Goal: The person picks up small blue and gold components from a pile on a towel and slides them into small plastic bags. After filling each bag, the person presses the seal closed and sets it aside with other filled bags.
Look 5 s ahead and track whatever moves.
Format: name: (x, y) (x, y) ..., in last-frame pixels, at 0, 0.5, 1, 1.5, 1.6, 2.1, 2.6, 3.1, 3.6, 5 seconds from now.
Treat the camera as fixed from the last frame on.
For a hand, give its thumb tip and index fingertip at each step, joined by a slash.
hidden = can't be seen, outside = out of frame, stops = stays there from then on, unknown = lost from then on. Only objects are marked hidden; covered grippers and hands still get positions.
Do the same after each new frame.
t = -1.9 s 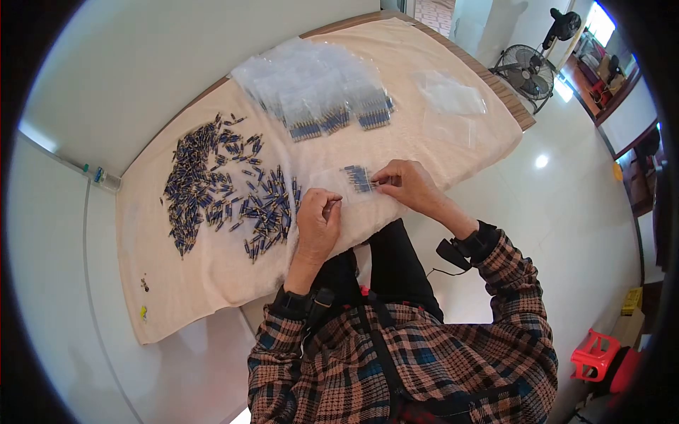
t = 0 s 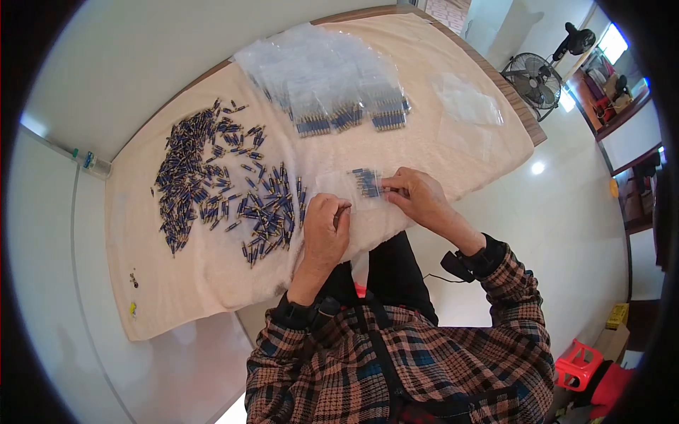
blue and gold component: hidden hidden hidden (286, 228) (288, 230) (391, 164) (393, 185) (397, 182) (391, 190) hidden
left hand: (346, 212)/(345, 207) (345, 211)/(345, 207) (349, 217)/(349, 208) (354, 216)/(344, 191) (354, 216)/(345, 190) (352, 219)/(356, 207) (355, 216)/(357, 206) (353, 216)/(356, 206) (355, 216)/(356, 207) (337, 185)/(344, 168)
right hand: (389, 195)/(382, 185) (389, 194)/(382, 184) (365, 196)/(360, 185) (295, 223)/(289, 219) (296, 225)/(288, 222) (390, 174)/(381, 159) (401, 185)/(400, 178) (404, 183)/(407, 182) (400, 189)/(402, 187) (387, 196)/(392, 185)

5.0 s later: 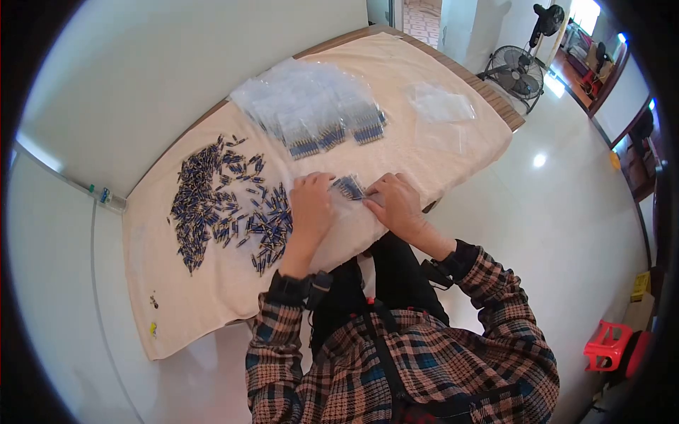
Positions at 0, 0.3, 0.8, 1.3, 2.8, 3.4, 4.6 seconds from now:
clear plastic bag of blue and gold components: (344, 196) (348, 196) (347, 197) (348, 199) (358, 210) (359, 208) (372, 205)
left hand: (327, 194)/(330, 178) (328, 191)/(331, 169) (332, 188)/(337, 167) (330, 180)/(332, 172) (339, 200)/(341, 199) (343, 211)/(345, 201) (364, 218)/(366, 201)
right hand: (370, 198)/(373, 187) (370, 180)/(367, 175) (365, 178)/(357, 170) (359, 180)/(356, 171) (365, 188)/(359, 185) (373, 191)/(370, 189) (387, 178)/(383, 176)

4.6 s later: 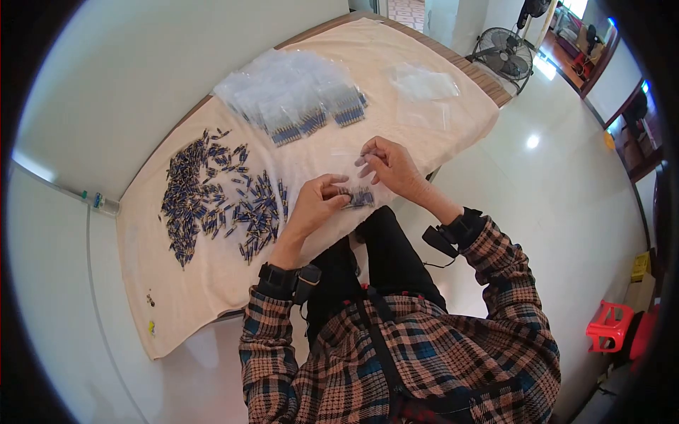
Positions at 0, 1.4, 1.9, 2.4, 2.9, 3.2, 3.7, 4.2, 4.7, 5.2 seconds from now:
clear plastic bag of blue and gold components: (356, 187) (300, 129) (282, 123) stops
empty clear plastic bag: (423, 114) (423, 114) (423, 114) (423, 114) (423, 114) (435, 116) (410, 162) (390, 209) (345, 214) (287, 247)
left hand: (347, 199)/(348, 182) (335, 221)/(331, 214) (334, 219)/(330, 213) (333, 253)/(329, 249) (313, 284)/(312, 280) (338, 272)/(337, 268) (379, 255)/(378, 250) (374, 224)/(369, 218) (318, 221)/(319, 223) (266, 257)/(254, 256)
right hand: (368, 157)/(364, 155) (299, 114)/(297, 111) (299, 101)/(291, 88) (275, 204)/(271, 199) (335, 169)/(330, 156) (424, 129)/(437, 105) (417, 177)/(415, 162) (399, 197)/(398, 205) (362, 195)/(367, 209) (312, 253)/(336, 246)

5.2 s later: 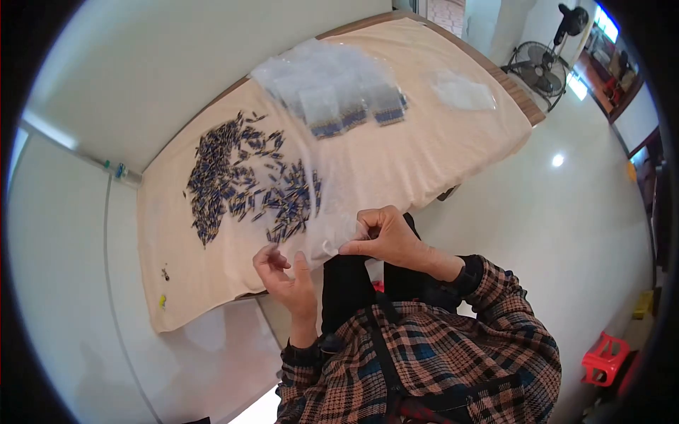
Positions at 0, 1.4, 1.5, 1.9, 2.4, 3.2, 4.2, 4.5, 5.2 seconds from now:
empty clear plastic bag: (320, 240) (366, 214) (379, 211) (361, 206) (354, 207) (353, 180) (348, 216) stops
left hand: (299, 248)/(286, 245) (371, 237)/(367, 246) (383, 240)/(381, 246) (359, 230)/(357, 240) (354, 222)/(344, 225) (344, 217)/(341, 201) (293, 240)/(292, 231) (304, 243)/(303, 237) (304, 246)/(303, 237)
right hand: (345, 248)/(368, 244) (379, 207)/(382, 198) (384, 205)/(385, 193) (384, 211)/(383, 205) (385, 197)/(381, 197) (380, 167)/(382, 166) (317, 194)/(314, 191) stops

